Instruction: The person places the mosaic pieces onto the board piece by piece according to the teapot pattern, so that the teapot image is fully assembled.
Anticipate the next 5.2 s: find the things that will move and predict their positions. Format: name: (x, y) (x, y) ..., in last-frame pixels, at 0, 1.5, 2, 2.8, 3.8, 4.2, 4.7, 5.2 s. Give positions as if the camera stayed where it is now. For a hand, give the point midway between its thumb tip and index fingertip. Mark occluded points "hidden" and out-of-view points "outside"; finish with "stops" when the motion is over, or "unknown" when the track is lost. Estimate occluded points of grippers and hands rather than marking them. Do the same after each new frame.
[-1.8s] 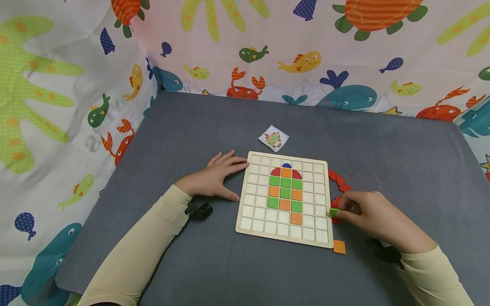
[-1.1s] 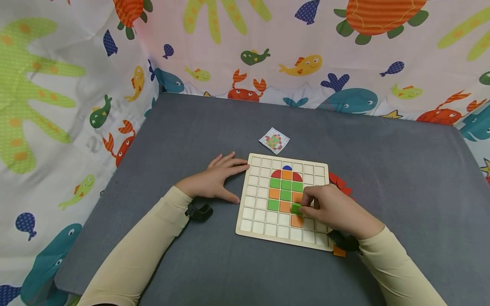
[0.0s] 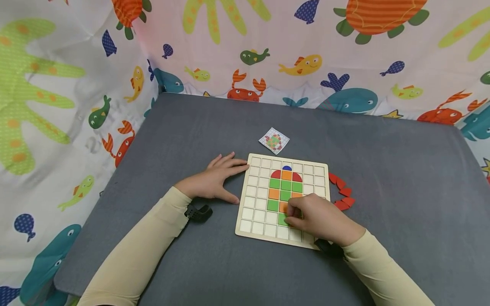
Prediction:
orange square tile: (340, 251) (340, 251) (339, 248) (335, 228) (275, 214) (271, 217) stops
right hand: (289, 221) (335, 244) (336, 247) (336, 229) (280, 215) (274, 217) (285, 207) (323, 180)

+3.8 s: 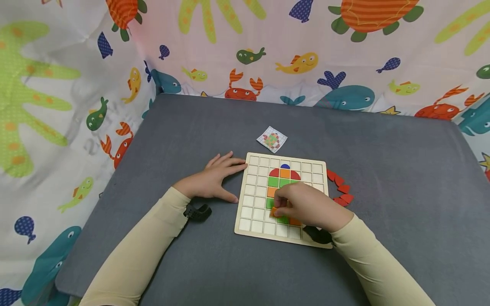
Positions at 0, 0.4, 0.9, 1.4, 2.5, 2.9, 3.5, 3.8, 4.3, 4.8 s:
red quarter-circle tile: (332, 174) (332, 174) (332, 174) (332, 174) (334, 173) (331, 173) (313, 182) (307, 186) stops
right hand: (278, 214) (272, 215) (283, 206) (321, 178) (335, 174) (330, 175) (313, 183) (308, 186) (305, 187) (328, 180)

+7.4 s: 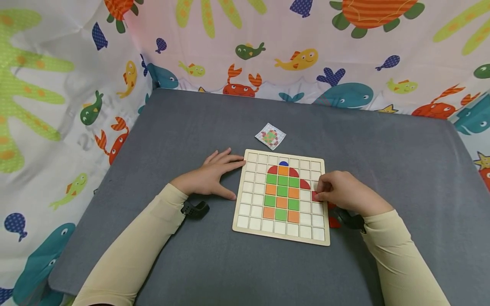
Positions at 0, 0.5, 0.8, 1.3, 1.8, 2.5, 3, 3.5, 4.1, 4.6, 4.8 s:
red quarter-circle tile: (332, 206) (332, 206) (332, 206) (332, 206) (330, 203) (321, 210) (319, 210) (319, 208) (319, 207) (314, 207) (314, 208)
right hand: (317, 198) (330, 192) (332, 200) (331, 207) (327, 207) (320, 210) (321, 211) (318, 212) (321, 210) (317, 209) (316, 209)

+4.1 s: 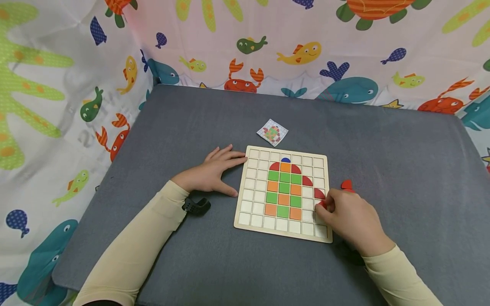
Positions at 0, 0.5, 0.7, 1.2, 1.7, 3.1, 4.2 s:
red quarter-circle tile: (337, 221) (337, 221) (337, 221) (337, 221) (335, 217) (305, 214) (307, 214)
right hand: (323, 208) (320, 206) (319, 207) (331, 209) (334, 221) (306, 222) (345, 187)

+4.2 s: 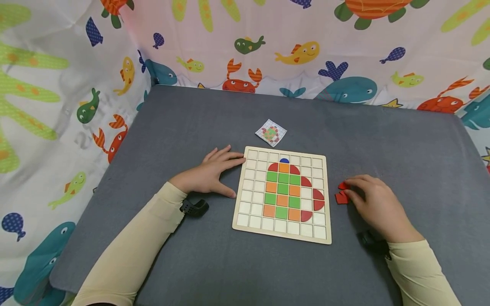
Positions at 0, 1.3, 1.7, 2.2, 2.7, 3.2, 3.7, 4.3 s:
red quarter-circle tile: (344, 186) (287, 173) (264, 180) (257, 185) stops
right hand: (344, 187) (286, 175) (265, 182) (260, 186) (262, 185) (292, 184) (322, 191) (332, 200)

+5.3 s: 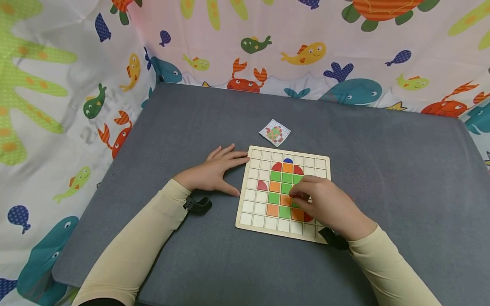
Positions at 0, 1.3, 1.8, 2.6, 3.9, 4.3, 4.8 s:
red quarter-circle tile: (295, 195) (259, 197) stops
red quarter-circle tile: (347, 198) (347, 198) (347, 198) hidden (336, 190) (305, 176) (264, 176)
right hand: (292, 200) (260, 199) (260, 199) (294, 184) (334, 194) (305, 180) (264, 178)

